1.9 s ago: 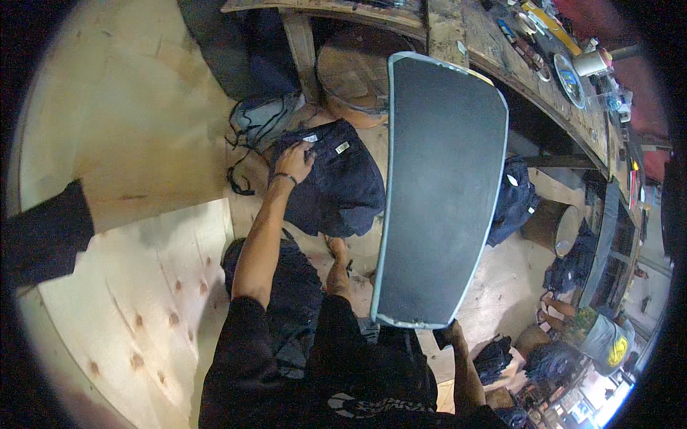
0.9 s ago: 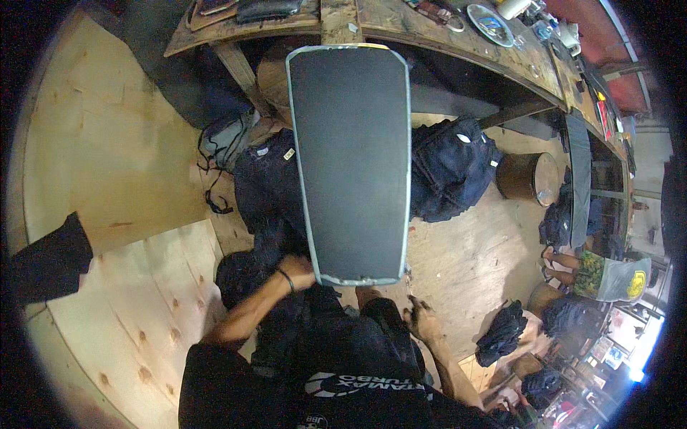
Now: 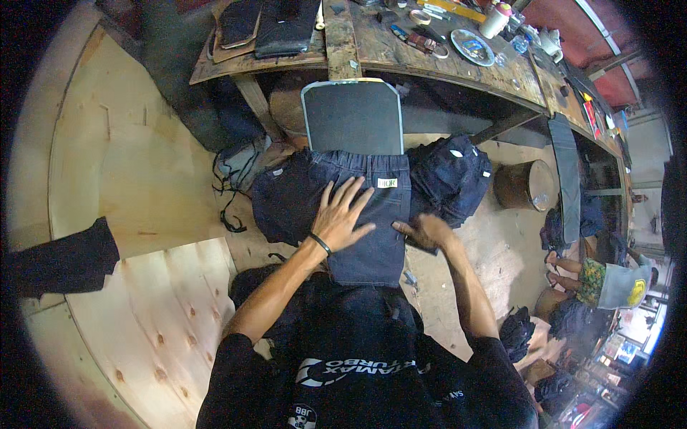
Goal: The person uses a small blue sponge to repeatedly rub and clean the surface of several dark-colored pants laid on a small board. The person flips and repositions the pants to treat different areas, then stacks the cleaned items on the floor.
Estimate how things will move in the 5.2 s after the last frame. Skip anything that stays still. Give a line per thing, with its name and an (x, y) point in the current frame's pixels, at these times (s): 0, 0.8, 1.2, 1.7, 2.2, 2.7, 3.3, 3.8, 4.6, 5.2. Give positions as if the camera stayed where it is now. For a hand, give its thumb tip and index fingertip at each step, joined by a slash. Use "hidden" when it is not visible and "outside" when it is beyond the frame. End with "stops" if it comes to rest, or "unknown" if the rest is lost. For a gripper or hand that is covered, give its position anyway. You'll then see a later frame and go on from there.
small blue sponge: (419, 240) (407, 212) (407, 210) (349, 186) (355, 202) (346, 174) (375, 202) (376, 227) (386, 86) (388, 212)
dark denim Dior shorts: (354, 220) (354, 187) (353, 179) (350, 170) (353, 172) (351, 177) (364, 217) (365, 242) (363, 159) (369, 162)
left hand: (373, 221)/(369, 186) (384, 195)/(359, 170) (369, 153)/(364, 143) (373, 156)/(370, 100) (374, 153)/(369, 97) (374, 154)/(368, 100) (342, 231)/(327, 222) (348, 259)/(341, 240) (373, 135)/(324, 96) (380, 136)/(345, 89)
right hand: (398, 229)/(414, 230) (385, 207)/(405, 200) (389, 203)/(411, 196) (337, 194)/(346, 175) (347, 209)/(351, 189) (345, 214)/(349, 198) (357, 214)/(382, 180) (357, 242)/(376, 206) (367, 85)/(386, 74) (375, 207)/(386, 191)

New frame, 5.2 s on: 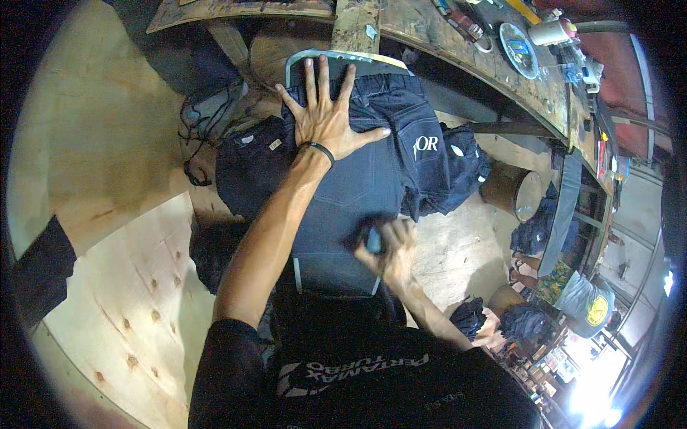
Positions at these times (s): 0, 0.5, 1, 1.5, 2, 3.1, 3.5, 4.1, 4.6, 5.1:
small blue sponge: (372, 237) (353, 221) (326, 215) (341, 209) (410, 171) (395, 263) (405, 213) (337, 211) (304, 267) (323, 266)
dark denim Dior shorts: (363, 172) (362, 168) (356, 169) (354, 158) (347, 171) (325, 241) (329, 179) (325, 188) (324, 196) (324, 197)
left hand: (383, 136)/(351, 64) (385, 135)/(353, 68) (391, 135)/(386, 80) (390, 140)/(384, 69) (324, 125)/(275, 97) (335, 263)/(338, 213) (360, 181)/(376, 117) (379, 195)/(410, 129) (383, 192)/(407, 123) (381, 188)/(401, 120)
right hand: (359, 227)/(376, 212) (338, 234)/(358, 216) (314, 239)/(329, 221) (328, 203)/(335, 178) (401, 150)/(414, 140) (382, 243)/(390, 249) (410, 186)/(404, 187) (330, 232)/(351, 201) (310, 275)/(307, 244) (329, 282)/(330, 257)

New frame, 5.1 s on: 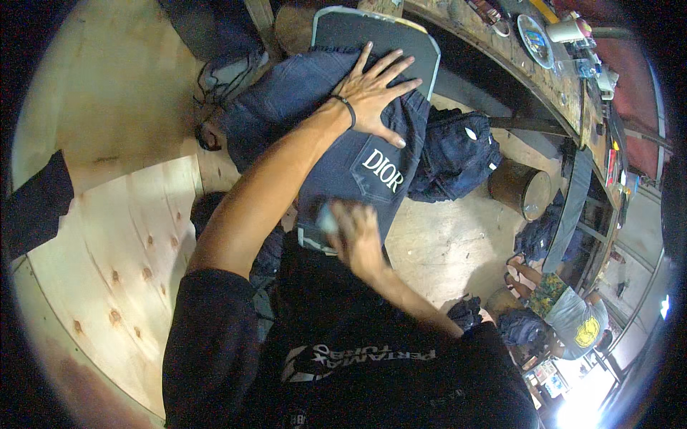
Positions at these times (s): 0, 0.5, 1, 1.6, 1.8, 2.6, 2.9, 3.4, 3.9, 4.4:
small blue sponge: (328, 219) (349, 230) (367, 201) (268, 160) (397, 179) (422, 89) (423, 85) (421, 83) (422, 87) (333, 182)
dark denim Dior shorts: (338, 145) (339, 144) (337, 145) (359, 195) (353, 210) (361, 135) (358, 137) (357, 133) (359, 135) (373, 132)
left hand: (396, 143)/(420, 79) (389, 140)/(418, 76) (384, 116)/(376, 62) (279, 184)/(276, 170) (345, 176)/(302, 155) (358, 88)/(328, 52) (371, 133)/(337, 111) (356, 134)/(353, 100) (371, 107)/(338, 73) (382, 108)/(358, 26)
right hand: (332, 238)/(337, 209) (346, 244)/(354, 211) (348, 218)/(371, 186) (256, 174)/(277, 138) (371, 189)/(407, 171) (408, 91)/(442, 78) (407, 87)/(439, 76) (405, 85)/(438, 73) (405, 87)/(438, 77) (325, 192)/(330, 155)

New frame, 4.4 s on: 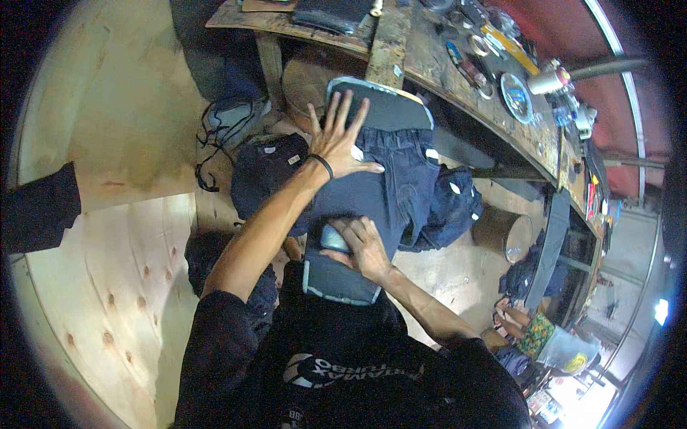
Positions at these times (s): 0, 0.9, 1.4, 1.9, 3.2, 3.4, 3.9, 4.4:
small blue sponge: (335, 237) (346, 261) (328, 251) (429, 221) (398, 296) (380, 325) (365, 329) (381, 319)
dark denim Dior shorts: (370, 193) (371, 199) (369, 197) (368, 194) (443, 215) stops
dark denim Dior shorts with drawstring: (266, 174) (266, 174) (266, 174) (266, 174) (266, 174) (276, 185) (286, 210) (328, 322)
left hand: (379, 173)/(364, 98) (372, 168)/(348, 98) (377, 168)/(354, 99) (364, 153)/(339, 109) (338, 256)/(331, 231) (261, 212)/(254, 204) (291, 220)/(290, 211) (317, 291)/(296, 286)
right hand: (327, 245)/(334, 213) (337, 272)/(341, 240) (325, 256)/(331, 229) (431, 220)/(421, 209) (399, 281)/(413, 272) (374, 311)/(381, 307) (355, 318)/(360, 308) (371, 305)/(370, 300)

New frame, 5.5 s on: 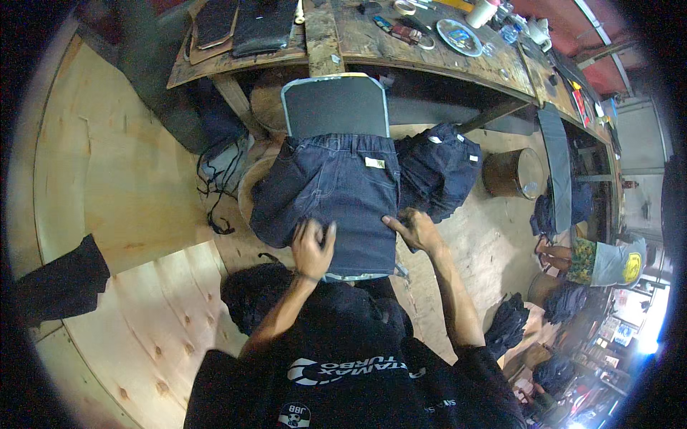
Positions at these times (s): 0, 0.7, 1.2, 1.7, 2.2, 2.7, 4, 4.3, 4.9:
small blue sponge: (409, 231) (401, 212) (407, 240) (401, 206) (401, 219) (412, 206) (349, 264) (348, 246) (369, 183)
dark denim Dior shorts with drawstring: (335, 202) (342, 200) (340, 206) (339, 203) (342, 207) (341, 201) (343, 196) (340, 195) (348, 223)
left hand: (337, 222)/(320, 231) (319, 207)/(300, 219) (362, 224)/(341, 199) (367, 185)/(371, 171) (361, 183)/(352, 169) (369, 178)/(358, 122) (370, 177)/(359, 111) (371, 178)/(362, 115) (333, 235)/(303, 222)
right hand: (384, 222)/(399, 225) (388, 205)/(399, 204) (383, 232)/(391, 218) (378, 199)/(401, 194) (377, 197)/(399, 195) (393, 201)/(407, 198) (340, 255)/(346, 235) (336, 244)/(343, 221) (359, 202)/(383, 172)

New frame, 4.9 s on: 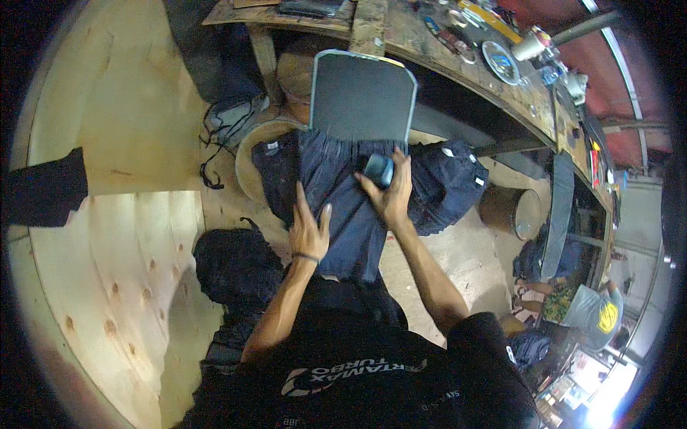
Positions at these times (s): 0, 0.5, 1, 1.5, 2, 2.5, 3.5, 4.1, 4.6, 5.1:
small blue sponge: (377, 169) (365, 198) (399, 88) (376, 169) (356, 229) (336, 216) (372, 176) (334, 160) (409, 163) (387, 273)
dark denim Dior shorts with drawstring: (343, 204) (348, 223) (361, 158) (365, 155) (367, 155) (363, 158) (368, 155) (371, 155) (359, 159) (344, 246)
left hand: (325, 212)/(298, 191) (329, 216)/(293, 177) (375, 129)/(342, 71) (384, 123)/(355, 69) (387, 122)/(361, 70) (391, 120)/(385, 76) (386, 123)/(371, 73) (384, 120)/(370, 71) (364, 104)/(334, 68) (296, 250)/(288, 249)
right hand: (361, 186)/(393, 163) (331, 202)/(367, 181) (378, 94)/(411, 76) (361, 185)/(378, 171) (341, 224)/(357, 205) (328, 221)/(338, 202) (347, 205)/(360, 186) (327, 169)/(337, 143) (381, 156)/(401, 145) (365, 261)/(385, 235)

